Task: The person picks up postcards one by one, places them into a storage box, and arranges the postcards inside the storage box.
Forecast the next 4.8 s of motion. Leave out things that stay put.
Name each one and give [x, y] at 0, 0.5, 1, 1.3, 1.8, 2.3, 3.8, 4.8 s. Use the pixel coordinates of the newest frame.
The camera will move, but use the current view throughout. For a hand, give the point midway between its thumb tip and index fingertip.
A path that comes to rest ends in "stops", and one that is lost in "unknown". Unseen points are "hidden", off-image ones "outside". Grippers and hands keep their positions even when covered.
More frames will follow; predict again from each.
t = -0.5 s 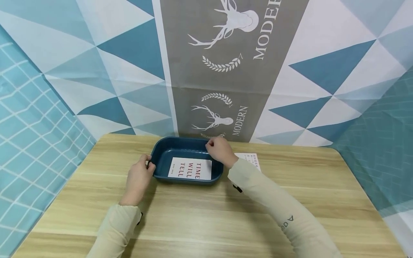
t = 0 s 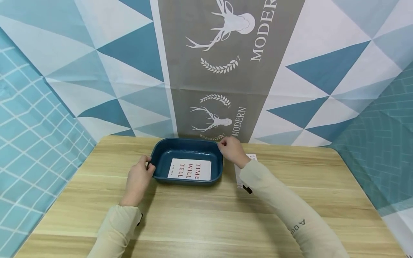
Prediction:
white postcard with small red text and floral edge: [241, 178] [241, 178] [241, 178] [241, 178] [241, 178] [248, 171] [248, 171] [247, 162]
right hand: [216, 146] [232, 151] [246, 154] [250, 157] [252, 163] [251, 168] [251, 164] [248, 149]

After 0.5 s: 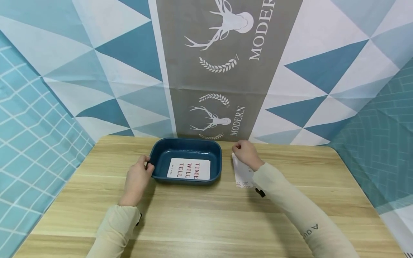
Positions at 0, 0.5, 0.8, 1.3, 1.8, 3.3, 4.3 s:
white postcard with small red text and floral edge: [245, 171] [245, 171] [245, 171] [245, 171] [247, 170] [247, 170] [246, 161]
right hand: [231, 150] [245, 153] [249, 157] [251, 162] [250, 167] [250, 164] [247, 149]

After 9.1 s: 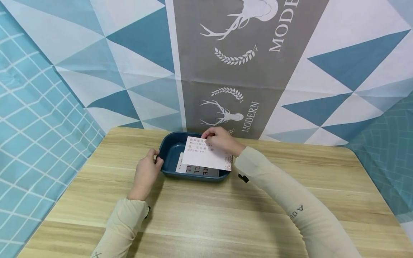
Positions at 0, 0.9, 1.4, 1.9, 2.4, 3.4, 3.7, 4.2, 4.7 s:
white postcard with small red text and floral edge: [208, 153] [202, 154] [201, 155] [200, 157] [199, 159] [199, 162] stops
right hand: [201, 140] [195, 142] [194, 143] [193, 145] [192, 146] [192, 151] stops

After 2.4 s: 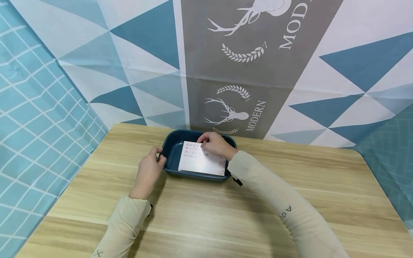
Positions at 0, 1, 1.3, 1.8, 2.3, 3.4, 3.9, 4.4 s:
right hand: [196, 145] [195, 149] [195, 150] [194, 152] [195, 152] [198, 154] stops

